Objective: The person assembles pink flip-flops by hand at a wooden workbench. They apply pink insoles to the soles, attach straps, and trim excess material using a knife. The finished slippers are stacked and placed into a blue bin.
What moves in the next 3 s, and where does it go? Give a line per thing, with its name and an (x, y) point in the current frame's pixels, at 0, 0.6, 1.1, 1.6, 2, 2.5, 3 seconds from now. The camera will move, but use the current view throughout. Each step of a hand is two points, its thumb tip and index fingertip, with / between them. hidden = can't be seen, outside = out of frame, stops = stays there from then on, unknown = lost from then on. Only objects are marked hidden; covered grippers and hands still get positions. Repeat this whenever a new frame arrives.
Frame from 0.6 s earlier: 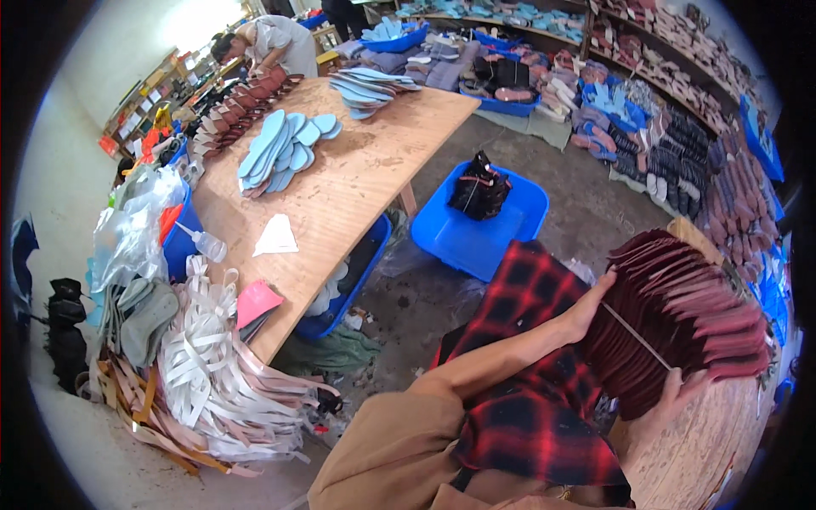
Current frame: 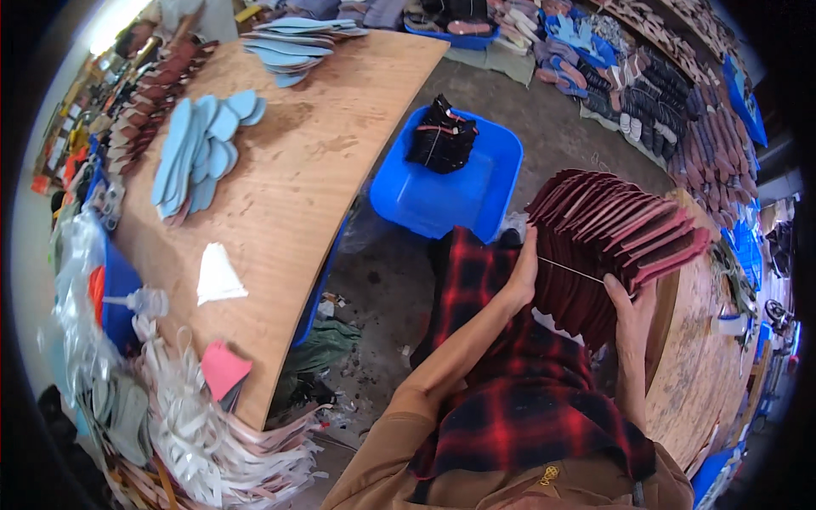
tied bundle of maroon slipper uppers: (594, 255) (440, 161) (425, 165) (434, 166) stops
left hand: (528, 226)/(550, 225) (433, 184)/(445, 181) (417, 192)/(431, 194) (419, 192)/(426, 200) (483, 207)/(476, 210) (490, 252)/(482, 228) (494, 258)/(486, 228)
right hand: (610, 278)/(635, 252) (459, 173)/(458, 151) (438, 173)/(438, 153) (463, 181)/(464, 164) (620, 233)/(628, 220) (638, 382)/(662, 390) (636, 380)/(666, 386)

